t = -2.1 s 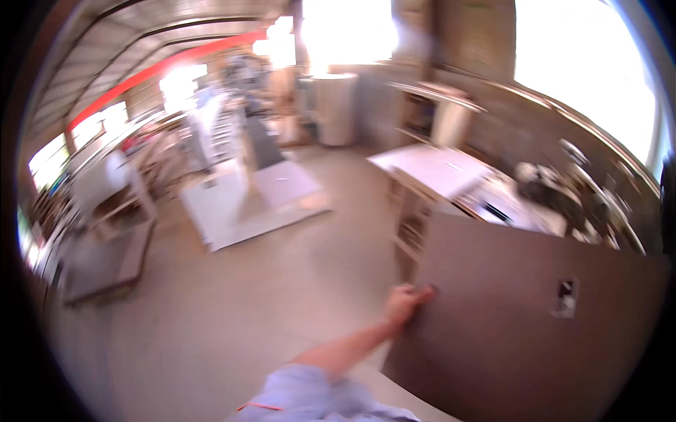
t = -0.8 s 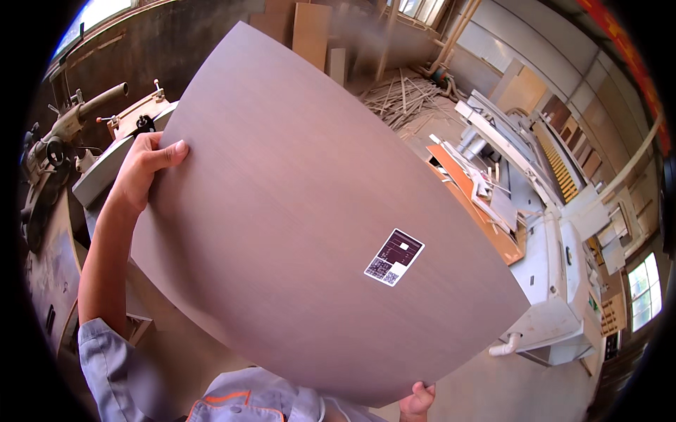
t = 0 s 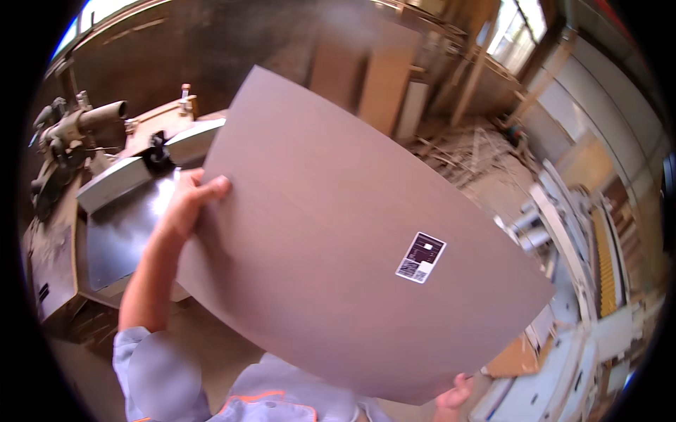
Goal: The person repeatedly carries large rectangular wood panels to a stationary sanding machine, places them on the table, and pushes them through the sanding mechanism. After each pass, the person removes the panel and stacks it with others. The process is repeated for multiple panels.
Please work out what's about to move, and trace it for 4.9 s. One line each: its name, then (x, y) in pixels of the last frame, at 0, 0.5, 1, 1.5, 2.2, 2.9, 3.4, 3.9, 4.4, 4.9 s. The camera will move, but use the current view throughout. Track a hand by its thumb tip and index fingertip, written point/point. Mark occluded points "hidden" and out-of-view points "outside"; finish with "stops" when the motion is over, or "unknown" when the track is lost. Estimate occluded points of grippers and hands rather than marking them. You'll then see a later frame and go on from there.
large labeled wood panel: (354, 243) (271, 246) (256, 261) (260, 269) (253, 259) (247, 231) (247, 230) (241, 222) (236, 213) (222, 207)
left hand: (227, 185)/(229, 188) (196, 318)/(201, 320) (269, 357)/(275, 355) (285, 355)/(294, 356) (284, 340)/(287, 339) (233, 310)/(235, 316) (223, 307)/(226, 310) (212, 303)/(215, 309) (210, 187)/(187, 193) unknown
right hand: (460, 375)/(464, 354) (358, 192)/(365, 199) (252, 180)/(263, 175) (235, 177)/(226, 168) (297, 140)/(290, 131) (262, 172)/(246, 161) (272, 177)/(257, 164) (260, 171)/(246, 157) (257, 172)/(243, 156) (251, 177)/(236, 160)

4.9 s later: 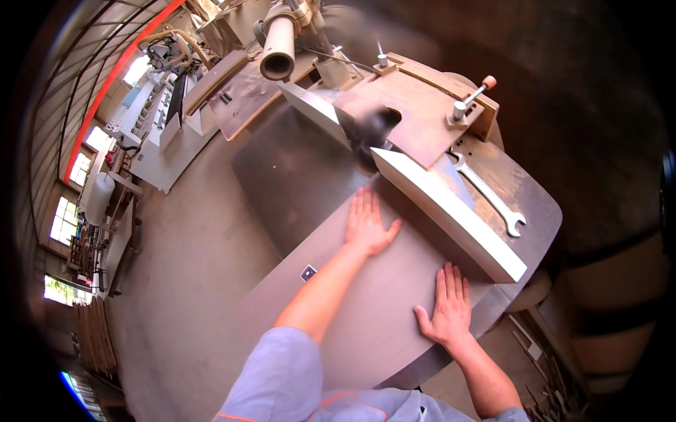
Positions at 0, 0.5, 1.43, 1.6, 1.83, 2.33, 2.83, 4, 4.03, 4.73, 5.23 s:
large labeled wood panel: (352, 292) (335, 272) (309, 243) (304, 237) (312, 244) (285, 209) (286, 204) (278, 189) (277, 189) (265, 182) (252, 183)
right hand: (421, 310)/(446, 272) (411, 299)/(433, 259) (385, 265)/(403, 229) (380, 260)/(399, 224) unknown

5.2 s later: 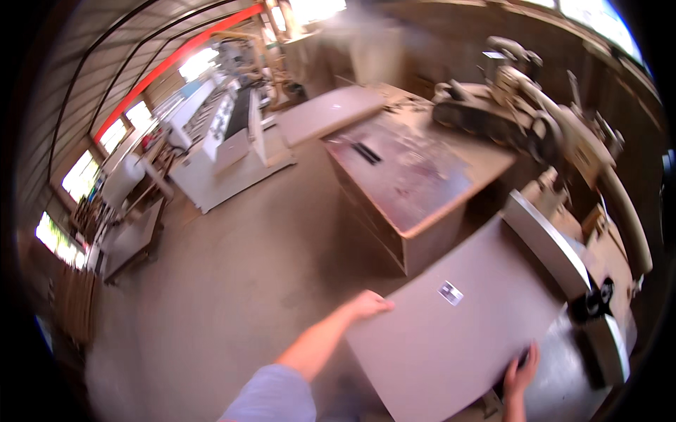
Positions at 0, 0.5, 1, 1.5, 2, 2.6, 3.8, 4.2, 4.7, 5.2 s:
large labeled wood panel: (465, 322) (448, 306) (355, 182) (319, 130) (322, 117) stops
large labeled wood panel: (232, 150) (232, 150) (232, 150) (232, 150) (232, 150) (232, 150) (229, 146) (222, 122) (225, 107) (216, 114)
left hand: (393, 306)/(386, 310) (380, 316)/(378, 319) (290, 204)/(297, 205) (277, 158)/(280, 157) (290, 132)/(290, 125) (270, 140)/(272, 144) (213, 169)/(217, 172) (199, 153)/(199, 155) (198, 142)/(197, 149) (195, 149)/(200, 153)
right hand: (517, 352)/(533, 338) (458, 385)/(452, 383) (419, 248)/(423, 249) (361, 157)/(363, 162) (342, 146)/(355, 148) (386, 142)/(394, 144) (251, 141)/(252, 142) (243, 126)/(243, 129) (229, 124)/(234, 126) (197, 153)/(205, 154)

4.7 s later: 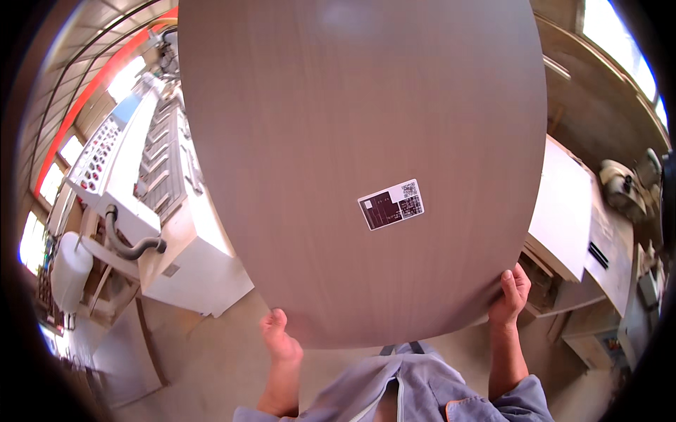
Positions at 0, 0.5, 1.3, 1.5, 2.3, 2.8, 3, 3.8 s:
large labeled wood panel: (370, 169) (546, 276) hidden hidden hidden hidden hidden hidden
left hand: (276, 309)/(279, 325) (363, 379)/(377, 372) (582, 392)/(580, 388) (595, 385)/(592, 383) unknown
right hand: (507, 271)/(496, 264) (571, 403)/(571, 390) unknown

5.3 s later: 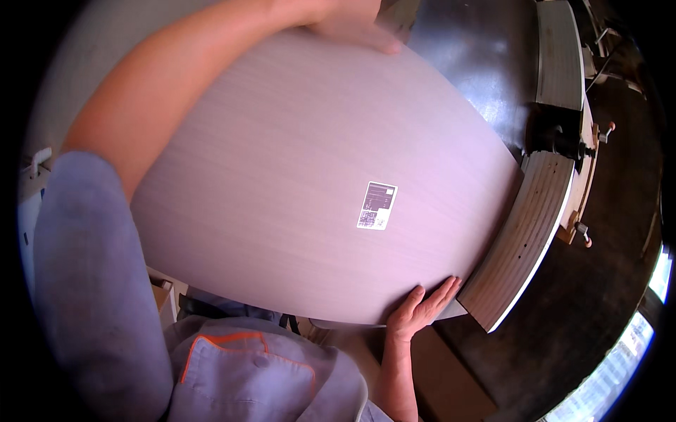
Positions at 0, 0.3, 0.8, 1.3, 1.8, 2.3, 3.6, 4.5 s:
large labeled wood panel: (333, 185) (367, 189) (388, 191) (406, 201) (425, 164) (440, 137) (455, 56) (464, 14)
left hand: (391, 49)/(336, 28) (375, 57)/(322, 38) (391, 74)/(381, 35) unknown
right hand: (423, 287)/(454, 279) (427, 283)/(460, 273) (434, 274)/(467, 265) (423, 273)/(461, 264) (429, 254)/(467, 242) (444, 232)/(481, 222) (482, 149)/(513, 150) (498, 92)/(523, 101)

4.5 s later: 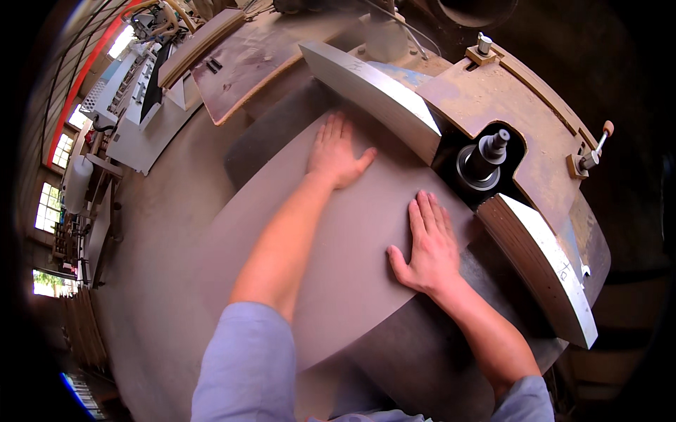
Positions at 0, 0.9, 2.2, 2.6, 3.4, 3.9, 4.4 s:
large labeled wood panel: (317, 237) (287, 188) (253, 185) (203, 127) (181, 51) (203, 41) (184, 32)
left hand: (371, 152)/(344, 118) (337, 113)/(314, 90) (239, 204)/(244, 208) (171, 161)/(181, 171) (174, 75)/(177, 82) (189, 62)/(189, 54) (183, 74)/(186, 64)
right hand: (398, 247)/(420, 203) (352, 192)/(372, 152) (269, 264)/(297, 259) (255, 253)/(282, 251) (199, 68)/(214, 72) (209, 67)/(211, 79) (211, 224)/(207, 227)

